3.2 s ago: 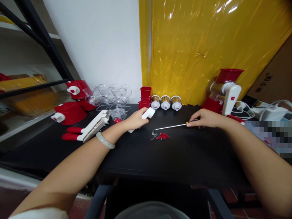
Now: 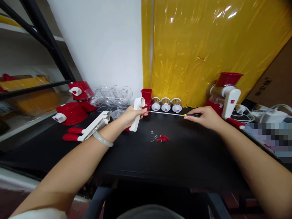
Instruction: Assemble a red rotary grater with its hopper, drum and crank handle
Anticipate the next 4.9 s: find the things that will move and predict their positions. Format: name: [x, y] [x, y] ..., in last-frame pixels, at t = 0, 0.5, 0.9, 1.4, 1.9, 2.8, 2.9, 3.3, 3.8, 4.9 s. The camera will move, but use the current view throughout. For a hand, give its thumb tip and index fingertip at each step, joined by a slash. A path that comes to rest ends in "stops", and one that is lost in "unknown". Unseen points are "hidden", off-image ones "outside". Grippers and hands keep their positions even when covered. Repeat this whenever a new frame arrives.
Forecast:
white crank handle with red grip: [137, 114] [137, 114] [137, 114] [137, 114] [137, 114] [137, 114] [137, 114] [137, 114] [136, 112] [135, 108]
left hand: [149, 110]/[146, 108] [148, 110]/[147, 109] [149, 110]/[146, 109] [149, 110]/[146, 110] [149, 111]/[147, 109] [149, 111]/[146, 109] [149, 111]/[145, 109] [149, 111]/[145, 109] [148, 107]/[144, 107] [145, 108]/[139, 105]

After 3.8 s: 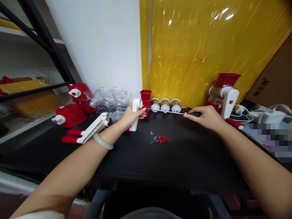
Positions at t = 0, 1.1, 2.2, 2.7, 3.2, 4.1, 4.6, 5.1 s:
white crank handle with red grip: [135, 114] [134, 109] [136, 110] [137, 110] [137, 111] [138, 110] stops
left hand: [147, 109]/[143, 108] [144, 109]/[138, 106] [144, 110]/[139, 106] [145, 110]/[139, 106] [146, 111]/[140, 106] [145, 111]/[140, 106] [144, 110]/[139, 105] [141, 111]/[138, 106]

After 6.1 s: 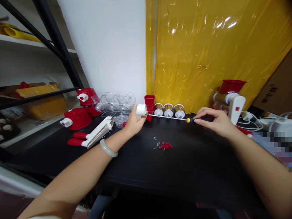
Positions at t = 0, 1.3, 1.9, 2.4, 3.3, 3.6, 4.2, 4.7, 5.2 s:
black and yellow screwdriver: [187, 120] [188, 116] [185, 116] stops
right hand: [194, 122]/[195, 120] [197, 113]/[199, 111] [201, 117]/[199, 106] [200, 113]/[199, 105] [200, 116]/[201, 104] [199, 115]/[204, 101] [199, 112]/[203, 100] [199, 110]/[199, 104] [199, 113]/[201, 103]

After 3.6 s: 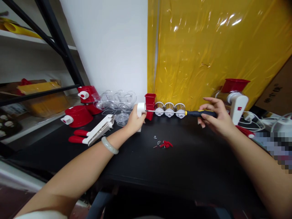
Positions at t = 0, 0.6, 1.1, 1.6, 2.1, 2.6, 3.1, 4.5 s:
right hand: [200, 114]/[206, 100] [201, 111]/[205, 99] [201, 109]/[201, 104] [201, 112]/[202, 102] [198, 116]/[203, 99] [198, 112]/[200, 102] [203, 114]/[207, 97] [203, 111]/[204, 98]

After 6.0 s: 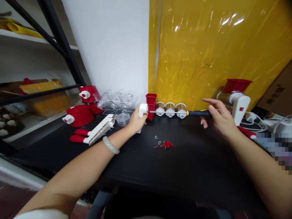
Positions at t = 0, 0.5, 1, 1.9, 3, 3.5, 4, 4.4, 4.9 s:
white crank handle with red grip: [141, 114] [141, 114] [141, 114] [141, 114] [140, 118] [141, 120] [143, 122] stops
left hand: [147, 115]/[146, 110] [147, 115]/[146, 111] [147, 115]/[146, 110] [147, 115]/[146, 110] [147, 118]/[146, 112] [149, 120]/[147, 116] [150, 121]/[149, 115] stops
right hand: [207, 107]/[203, 101] [209, 112]/[210, 96] [206, 107]/[207, 99] [205, 108]/[206, 99] [203, 111]/[204, 100] [201, 111]/[202, 102] [202, 108]/[200, 106] [201, 114]/[201, 106] [201, 108]/[200, 106]

